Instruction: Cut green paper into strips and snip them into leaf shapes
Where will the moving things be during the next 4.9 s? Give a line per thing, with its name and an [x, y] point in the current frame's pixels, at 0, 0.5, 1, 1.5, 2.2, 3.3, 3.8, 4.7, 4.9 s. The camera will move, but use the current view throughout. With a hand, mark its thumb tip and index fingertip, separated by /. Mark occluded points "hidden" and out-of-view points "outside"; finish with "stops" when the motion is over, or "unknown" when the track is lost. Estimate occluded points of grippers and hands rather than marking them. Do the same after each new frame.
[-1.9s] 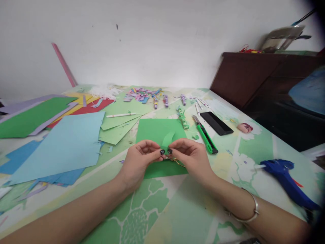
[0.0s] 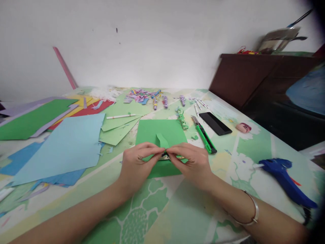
left hand: [162, 153]/[167, 151] [162, 152]/[166, 153] [160, 152]/[162, 155] [159, 151]/[160, 149] [162, 149]/[161, 151] [163, 152]/[161, 156] [163, 150]/[162, 154] [167, 152]/[165, 161] [166, 153]/[163, 162]
right hand: [172, 152]/[165, 154] [172, 153]/[166, 154] [173, 153]/[166, 156] [172, 151]/[168, 152] [170, 147]/[170, 147] [167, 154]/[169, 150] [174, 141]/[174, 139] [170, 151]/[169, 144] [171, 151]/[168, 144]

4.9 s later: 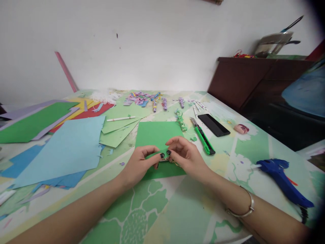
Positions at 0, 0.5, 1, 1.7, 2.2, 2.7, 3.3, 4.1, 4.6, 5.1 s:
green paper strip: [163, 149] [153, 148] [152, 142] [155, 138] [153, 139] [159, 144] [158, 145] [158, 145] [155, 148] [150, 180]
small folded green paper piece: hidden hidden hidden hidden hidden hidden hidden hidden [150, 147] [148, 140]
gold-handled scissors: [171, 160] [171, 160] [172, 158] [172, 159] [177, 155] [174, 159] [173, 159] [173, 159] [175, 158] hidden
left hand: [165, 154]/[162, 163] [166, 162]/[159, 176] [157, 146]/[155, 150] [151, 139]/[150, 140] [154, 142]/[153, 146] [158, 150]/[157, 154] [159, 150]/[158, 154] [159, 151]/[157, 155] [153, 147]/[150, 151] [153, 141]/[148, 141]
right hand: [170, 152]/[167, 146] [173, 145]/[173, 142] [175, 158]/[177, 156] [176, 166]/[169, 158] [170, 160]/[180, 167] [165, 171]/[177, 171] [164, 171]/[177, 171] [164, 171]/[178, 172] [165, 166]/[180, 169] unknown

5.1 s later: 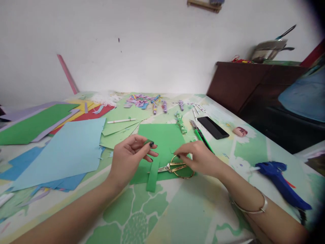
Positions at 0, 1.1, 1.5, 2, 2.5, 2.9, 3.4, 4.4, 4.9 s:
small folded green paper piece: [149, 142] [165, 153] [166, 153] [164, 155] [167, 158] [167, 160] [163, 152] [164, 150] [165, 154]
left hand: [154, 144]/[149, 144] [164, 155]/[162, 155] [166, 157]/[164, 158] [164, 155]/[164, 158] [168, 156]/[168, 162] [168, 162]/[166, 164] [163, 150]/[161, 153] [164, 151]/[161, 154] [166, 155]/[165, 157]

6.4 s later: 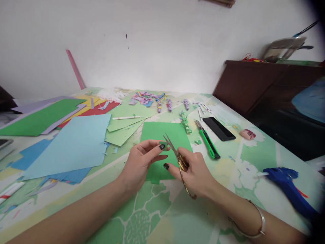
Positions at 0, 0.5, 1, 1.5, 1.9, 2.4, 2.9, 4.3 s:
small folded green paper piece: [164, 146] [165, 147] [166, 148] [165, 148] [165, 148] [164, 150] [163, 151] [172, 158]
left hand: [164, 145]/[164, 146] [167, 148]/[165, 148] [167, 148]/[166, 148] [166, 147]/[166, 148] [166, 149]/[165, 150] [164, 151]/[165, 151] [164, 154]/[165, 153] [167, 155]/[174, 156]
right hand: [166, 166]/[185, 167] [166, 166]/[178, 168] [168, 163]/[178, 167] [168, 163]/[180, 168] [170, 163]/[182, 168] [172, 166]/[183, 169] [173, 166]/[183, 170] [174, 159]/[173, 167]

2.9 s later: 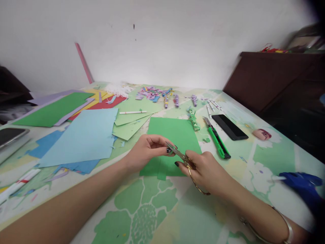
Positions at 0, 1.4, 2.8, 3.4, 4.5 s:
small folded green paper piece: [171, 148] [180, 155] [179, 149] [179, 150] [174, 153]
gold-handled scissors: [186, 160] [192, 155] [192, 157] [189, 159] [187, 162]
left hand: [172, 151]/[173, 150] [175, 152]/[183, 154] [179, 150]/[181, 156] [181, 150]/[186, 153] [175, 154]/[184, 154]
right hand: [180, 163]/[191, 169] [183, 156]/[181, 164] [184, 162]/[195, 166] [180, 164]/[189, 167] [184, 164]/[193, 171]

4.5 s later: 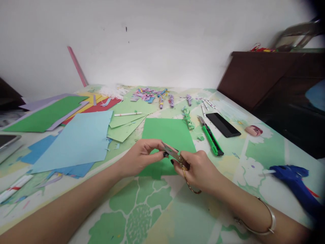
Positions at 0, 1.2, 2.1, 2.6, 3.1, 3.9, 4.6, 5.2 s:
small folded green paper piece: [167, 152] [170, 160] [174, 151] [174, 149] [165, 140] [167, 141] [166, 142] [165, 146]
gold-handled scissors: [181, 160] [184, 157] [190, 151] [191, 151] [180, 160] [179, 159] [181, 159] [182, 160]
left hand: [168, 153]/[176, 153] [169, 163]/[170, 169] [174, 151]/[173, 154] [174, 149]/[174, 153] [168, 141]/[165, 142] [170, 142]/[165, 143] [169, 143]/[167, 144] [165, 147]/[165, 148]
right hand: [178, 163]/[186, 169] [173, 159]/[171, 159] [176, 149]/[178, 151] [177, 149]/[179, 153] [172, 161]/[183, 169] [174, 159]/[183, 167] [182, 162]/[186, 169] [181, 162]/[188, 170]

